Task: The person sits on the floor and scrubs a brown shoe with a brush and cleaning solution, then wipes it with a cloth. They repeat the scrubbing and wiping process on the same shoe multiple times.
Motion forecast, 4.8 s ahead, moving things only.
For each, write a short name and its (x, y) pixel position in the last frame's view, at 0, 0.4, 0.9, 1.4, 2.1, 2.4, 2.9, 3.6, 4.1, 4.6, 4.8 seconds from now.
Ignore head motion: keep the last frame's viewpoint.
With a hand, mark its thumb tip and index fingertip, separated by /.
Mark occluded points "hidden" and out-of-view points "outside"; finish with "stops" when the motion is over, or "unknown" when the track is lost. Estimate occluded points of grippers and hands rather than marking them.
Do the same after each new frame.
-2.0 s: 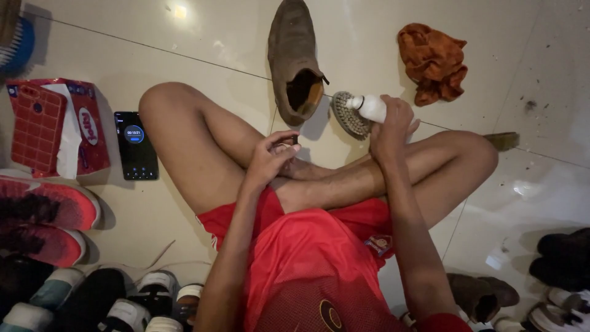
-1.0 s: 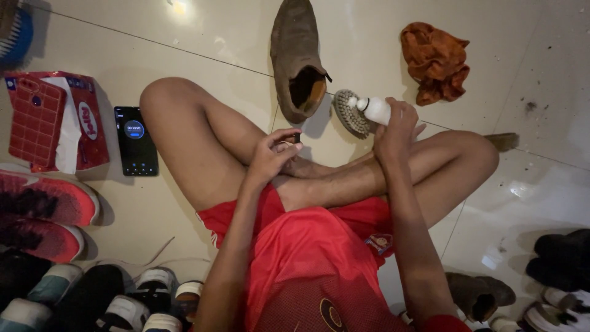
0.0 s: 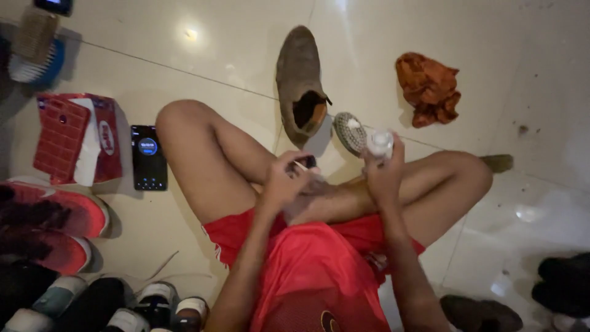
white plastic bottle: (381, 146) (341, 197) (350, 202) (354, 226) (381, 257) (390, 271) (452, 148) (403, 166) stops
black bottle cap: (305, 163) (333, 222) (346, 249) (351, 249) (375, 231) (395, 246) (463, 132) (422, 161) stops
orange cloth: (429, 89) (429, 89) (429, 89) (429, 89) (429, 89) (429, 89) (429, 89) (422, 91) (448, 80) (302, 195) (258, 194)
left hand: (306, 167)/(312, 152) (339, 185)/(333, 166) (331, 187)/(310, 167) (331, 207)/(320, 183) (375, 239)/(328, 226) (396, 261)/(354, 234) (312, 203)/(300, 153) (288, 212)/(274, 164) (271, 222)/(254, 172) (303, 195)/(297, 163) (234, 182)/(244, 157)
right hand: (368, 149)/(393, 133) (326, 186)/(342, 163) (327, 181)/(343, 155) (314, 211)/(320, 170) (362, 241)/(330, 226) (340, 228)/(318, 201) (383, 132)/(406, 115) (441, 111)/(441, 110) (463, 91)/(458, 81) (321, 238)/(326, 186) (349, 171)/(359, 149)

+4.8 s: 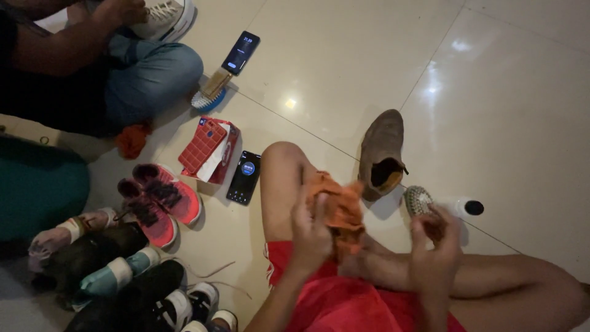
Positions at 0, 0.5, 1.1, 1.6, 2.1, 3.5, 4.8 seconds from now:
brown suede boot: (382, 154) (382, 154) (382, 154) (393, 142) (373, 153) (376, 204) (376, 207)
white and grey oval scrub brush: (419, 203) (422, 203) (426, 203) (422, 203) (422, 227) (421, 212) (412, 178)
orange cloth: (337, 210) (327, 169) (344, 165) (324, 143) stops
left hand: (324, 194)/(333, 182) (326, 155)/(319, 153) (353, 149)/(345, 138) (414, 173)/(398, 184) (383, 182)/(370, 168) (375, 189)/(376, 195) (370, 194)/(371, 200)
right hand: (415, 224)/(428, 207) (417, 218)/(446, 201) (413, 213)/(440, 199) (411, 207)/(427, 199) (412, 237)/(416, 225) (446, 209)/(432, 195) (397, 183)/(412, 162)

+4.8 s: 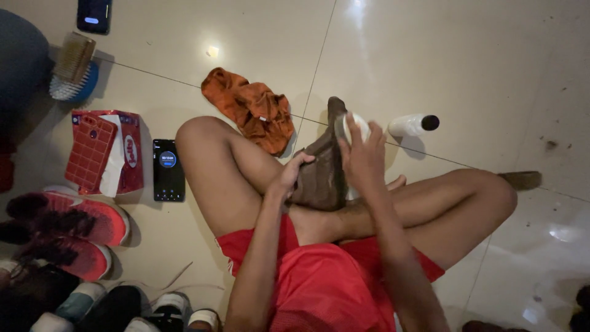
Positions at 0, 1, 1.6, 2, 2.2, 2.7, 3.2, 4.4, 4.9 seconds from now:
white and grey oval scrub brush: (353, 132) (350, 102) (350, 142) (342, 92) (343, 92) (349, 165) (356, 122) (354, 121) (349, 178)
left hand: (314, 157)/(318, 159) (323, 154)/(318, 154) (320, 155)/(311, 149) (318, 157)/(309, 150) (317, 155)/(310, 151) (336, 144)/(324, 144) (340, 145)/(324, 144) (319, 146)/(314, 149) (313, 146)/(313, 148)
right hand: (339, 141)/(350, 114) (341, 111)/(342, 87) (340, 154)/(341, 128) (330, 101)/(334, 83) (332, 100)/(337, 81) (340, 173)/(349, 148) (344, 129)/(356, 105) (348, 130)/(356, 103) (343, 190)/(347, 164)

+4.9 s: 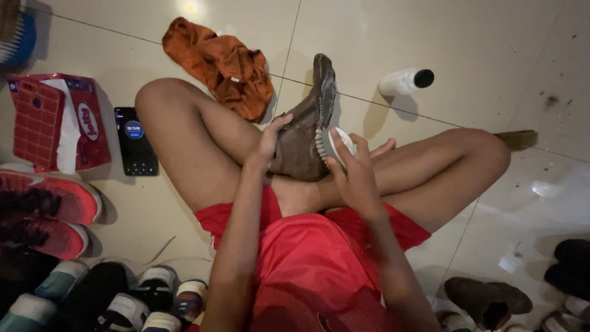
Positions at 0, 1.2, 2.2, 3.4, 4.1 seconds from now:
brown suede boot: (307, 124) (306, 130) (302, 126) (300, 112) (289, 113)
white and grey oval scrub brush: (335, 147) (334, 113) (328, 128) (321, 149) (325, 150)
left hand: (295, 111)/(296, 114) (297, 111)/(304, 116) (295, 103)/(303, 111) (286, 98)/(294, 104) (279, 92)/(277, 96)
right hand: (328, 160)/(332, 132) (321, 127)/(321, 99) (313, 142)/(316, 116) (304, 158)/(307, 136) (312, 162)/(330, 132)

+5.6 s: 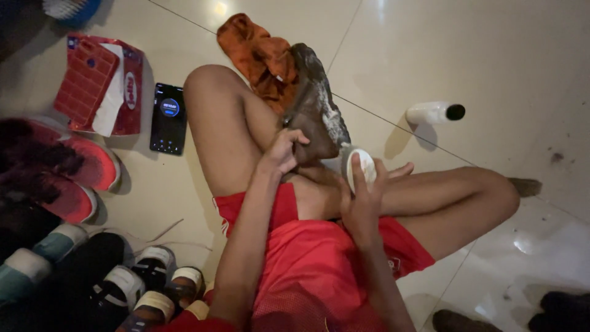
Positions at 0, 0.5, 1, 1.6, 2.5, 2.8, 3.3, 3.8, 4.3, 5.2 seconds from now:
brown suede boot: (313, 106) (313, 104) (313, 102) (314, 103) (312, 103) (311, 106) (316, 103) (320, 100) (328, 108) (328, 105)
white and grey oval scrub brush: (359, 167) (353, 169) (342, 169) (343, 173) (344, 131) (336, 102) (337, 111) (343, 93) (355, 113) (356, 98)
left hand: (308, 142)/(310, 135) (305, 140)/(310, 132) (306, 137)/(316, 131) (301, 136)/(313, 128) (315, 143)/(313, 135) (312, 145)/(311, 135) (313, 148)/(310, 140) (324, 146)/(319, 131) (336, 142)/(331, 125) (333, 145)/(330, 130)
right hand: (339, 176)/(354, 156) (339, 176)/(346, 157) (335, 175)/(332, 164) (336, 177)/(331, 166) (329, 142)/(336, 115) (324, 117)/(330, 88) (321, 126)/(329, 97) (326, 110)/(338, 78) (341, 123)/(357, 95) (341, 112)/(354, 83)

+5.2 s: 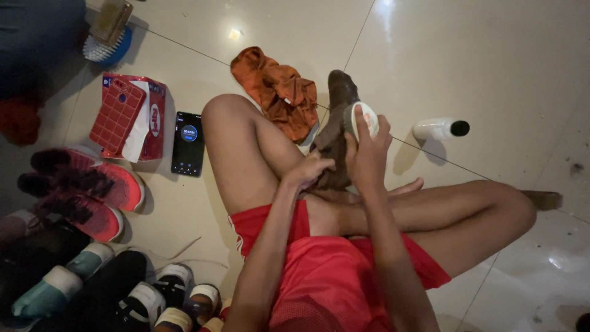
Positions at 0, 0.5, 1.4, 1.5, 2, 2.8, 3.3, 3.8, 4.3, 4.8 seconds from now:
brown suede boot: (336, 127) (344, 131) (345, 131) (344, 132) (342, 134) (342, 134) (344, 130) (340, 132) (350, 137) (337, 139)
white and grey oval scrub brush: (360, 122) (369, 78) (367, 75) (371, 93) (362, 72) (368, 76) (374, 139) (370, 96) (393, 134) (376, 138)
left hand: (341, 165)/(339, 150) (344, 168)/(341, 162) (338, 168)/(333, 163) (337, 167)/(337, 161) (339, 167)/(340, 162) (341, 164)/(332, 159) (348, 164)/(344, 156) (334, 166)/(336, 153) (334, 159)/(336, 154) (320, 162)/(323, 155)
right hand: (347, 135)/(358, 109) (357, 92)/(363, 66) (360, 88)/(362, 59) (361, 108)/(364, 79) (356, 89)/(354, 63) (356, 89)/(361, 61) (360, 149)/(374, 124) (364, 103)/(375, 79) (390, 141)/(400, 117) (365, 152)/(368, 126)

